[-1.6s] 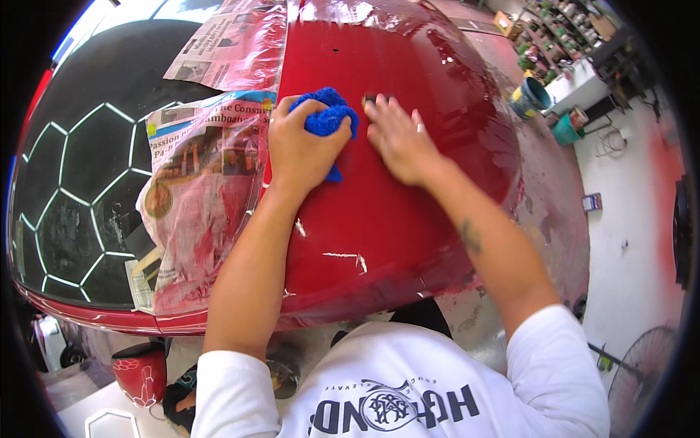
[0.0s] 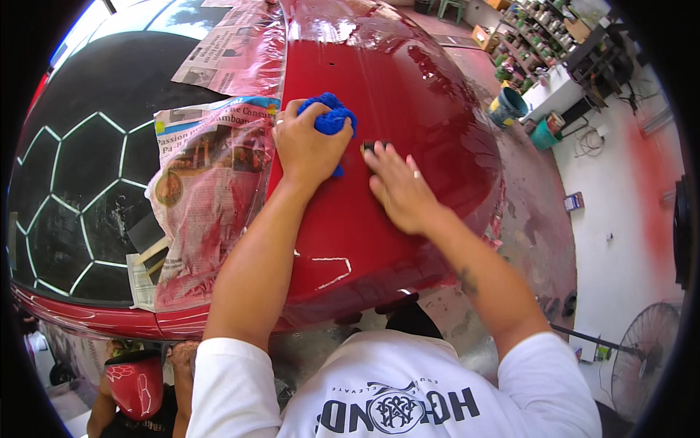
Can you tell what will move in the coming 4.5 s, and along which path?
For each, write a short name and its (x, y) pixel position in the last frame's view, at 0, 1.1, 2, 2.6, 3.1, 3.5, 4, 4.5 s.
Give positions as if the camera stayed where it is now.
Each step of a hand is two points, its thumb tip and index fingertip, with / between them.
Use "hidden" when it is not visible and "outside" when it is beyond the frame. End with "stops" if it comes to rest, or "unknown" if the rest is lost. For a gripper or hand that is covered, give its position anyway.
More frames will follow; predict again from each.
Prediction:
blue microfiber cloth: (329, 118) (331, 138) (399, 166) (392, 189) (317, 165) (361, 121) (317, 149) (313, 138)
black sanding block: (377, 154) (354, 56) (538, 234) (527, 187) (532, 226) (523, 236) (388, 245) (356, 97)
left hand: (343, 124)/(326, 113) (346, 146)/(334, 136) (427, 182)/(411, 168) (407, 192)/(392, 183) (338, 169)/(313, 160) (373, 135)/(357, 119) (333, 159)/(315, 142) (333, 145)/(311, 134)
right hand: (372, 181)/(370, 152) (345, 59)/(348, 50) (551, 230)/(542, 225) (535, 181)/(533, 175) (533, 230)/(534, 221) (533, 238)/(531, 217) (385, 276)/(378, 247) (349, 113)/(352, 95)

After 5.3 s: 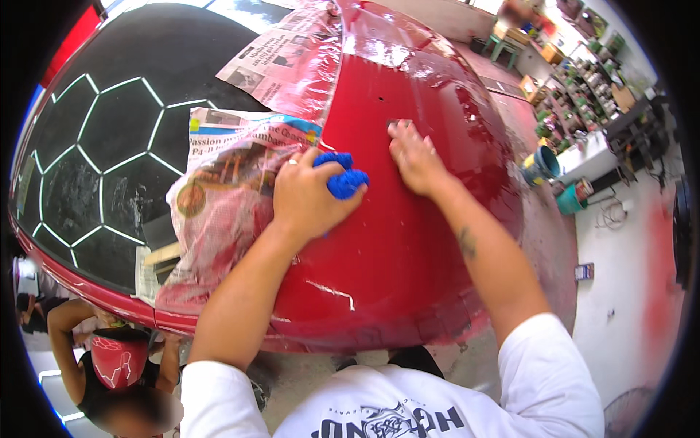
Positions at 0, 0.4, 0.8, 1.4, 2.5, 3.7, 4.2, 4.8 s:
blue microfiber cloth: (342, 176) (345, 163) (354, 172) (351, 182) (362, 180) (359, 169) (353, 187) (354, 149)
black sanding block: (399, 130) (405, 287) (409, 136) (402, 81) (398, 71) (408, 182) (399, 55) (397, 277)
left hand: (359, 189)/(343, 170) (363, 174)/(340, 152) (368, 184)/(350, 166) (362, 194)/(349, 179) (374, 192)/(359, 179) (372, 183)/(356, 164) (368, 201)/(353, 195) (369, 162)/(353, 142)
right hand: (391, 146)/(394, 128) (393, 317)/(396, 285) (401, 151)/(406, 133) (395, 84)/(397, 76) (391, 68)/(395, 63) (400, 209)/(404, 179) (390, 51)/(393, 50) (384, 315)/(389, 281)

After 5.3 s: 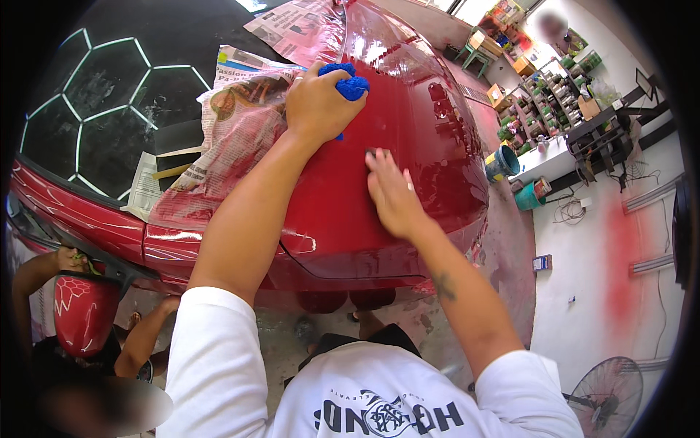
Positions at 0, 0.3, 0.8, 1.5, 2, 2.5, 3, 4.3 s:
blue microfiber cloth: (346, 83) (361, 89) (362, 107) (354, 92) (344, 80) (337, 73) (347, 77) (362, 104)
black sanding block: (376, 159) (379, 184) (369, 55) (384, 116) (375, 228) (364, 145) (364, 114) (378, 58)
left hand: (364, 93)/(345, 77) (373, 99)/(359, 84) (369, 113)/(362, 103) (366, 102)/(355, 88) (362, 89)/(343, 73) (357, 82)/(337, 68) (367, 86)/(340, 69) (368, 116)/(369, 95)
right hand: (370, 181)/(372, 158) (373, 214)/(372, 183) (362, 53)/(366, 50) (377, 134)/(378, 113) (367, 264)/(365, 230) (357, 170)/(359, 145) (354, 121)/(358, 108) (368, 58)/(371, 53)

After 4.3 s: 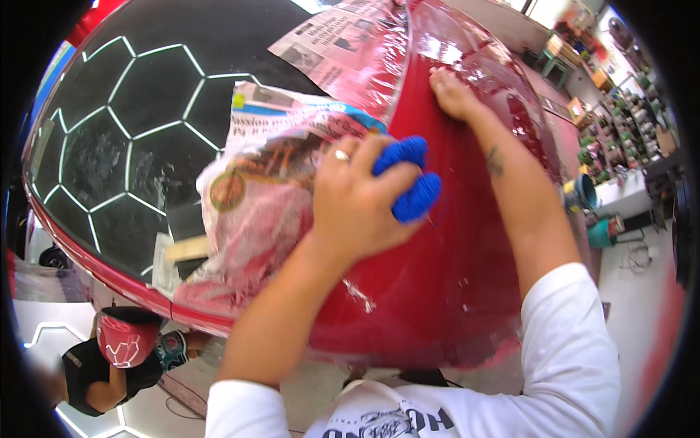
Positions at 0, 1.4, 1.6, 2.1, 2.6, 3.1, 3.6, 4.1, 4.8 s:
blue microfiber cloth: (407, 180) (363, 126) (372, 132) (371, 168) (386, 182) (396, 173) (381, 275) (429, 142) (372, 284)
black sanding block: (441, 77) (382, 271) (379, 288) (412, 67) (410, 68) (368, 294) (529, 345) (546, 360) (530, 306)
left hand: (416, 194)/(416, 170) (388, 128)/(367, 120) (396, 135)/(372, 120) (403, 181)/(384, 150) (408, 198)/(398, 168) (426, 191)/(407, 166) (404, 299)/(389, 278) (439, 157)/(422, 140) (386, 299)/(377, 284)
right hand: (429, 78)/(433, 70) (362, 305)/(374, 265) (361, 323)/(371, 284) (400, 66)/(407, 60) (397, 67)/(402, 63) (358, 322)/(366, 285) (544, 353)/(539, 335) (550, 360)/(558, 351) (527, 317)/(538, 315)

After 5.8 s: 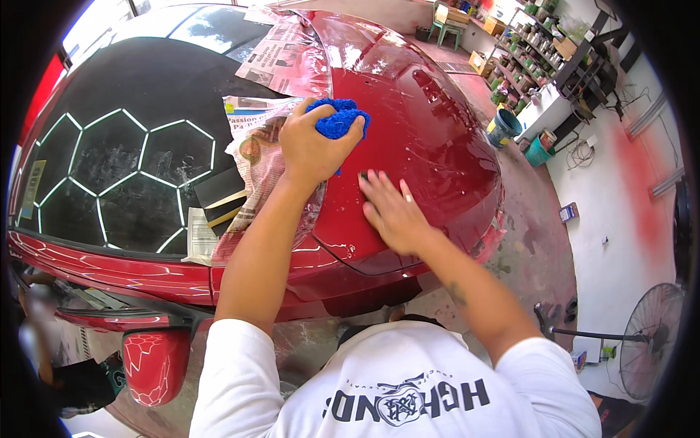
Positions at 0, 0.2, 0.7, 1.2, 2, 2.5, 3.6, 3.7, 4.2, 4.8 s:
blue microfiber cloth: (339, 120) (324, 119) (332, 115) (332, 109) (337, 120) (333, 117) (324, 124) (323, 125) (330, 123) (325, 111)
black sanding block: (372, 183) (360, 159) (365, 233) (363, 233) (335, 204) (374, 245) (408, 224) (409, 228) (414, 206) (357, 191)
left hand: (360, 120)/(338, 117) (348, 118)/(326, 115) (354, 122)/(328, 109) (353, 118)/(324, 105) (355, 124)/(328, 112) (355, 125)/(328, 111) (346, 123)/(325, 117) (347, 125)/(326, 119) (349, 126)/(335, 118) (347, 111)/(325, 108)
right hand: (366, 211)/(365, 180) (353, 180)/(356, 155) (367, 268)/(355, 233) (370, 275)/(356, 242) (343, 236)/(330, 205) (376, 282)/(360, 252) (423, 238)/(418, 206) (425, 246)/(418, 211) (435, 215)/(434, 207) (378, 219)/(355, 190)

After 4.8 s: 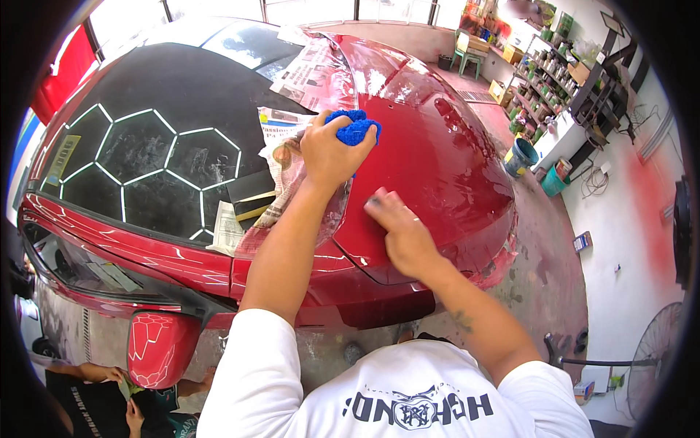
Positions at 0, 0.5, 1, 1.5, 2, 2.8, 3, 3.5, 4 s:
blue microfiber cloth: (353, 128) (358, 131) (356, 128) (354, 135) (357, 161) (362, 150) (362, 147) (377, 159) (365, 172)
black sanding block: (378, 205) (363, 218) (363, 222) (378, 158) (358, 87) (374, 162) (381, 191) (377, 128) (356, 72)
left hand: (373, 129)/(354, 126) (380, 134)/(360, 127) (376, 129)/(356, 125) (369, 136)/(350, 133) (373, 169)/(363, 159) (378, 155)/(364, 148) (378, 150)/(365, 143) (391, 166)/(379, 157) (380, 185)/(370, 170)
right hand: (396, 233)/(377, 204) (349, 248)/(354, 220) (345, 243)/(354, 216) (360, 162)/(363, 144) (349, 88)/(352, 85) (364, 187)/(361, 166) (390, 222)/(381, 202) (372, 144)/(371, 129) (348, 73)/(348, 71)

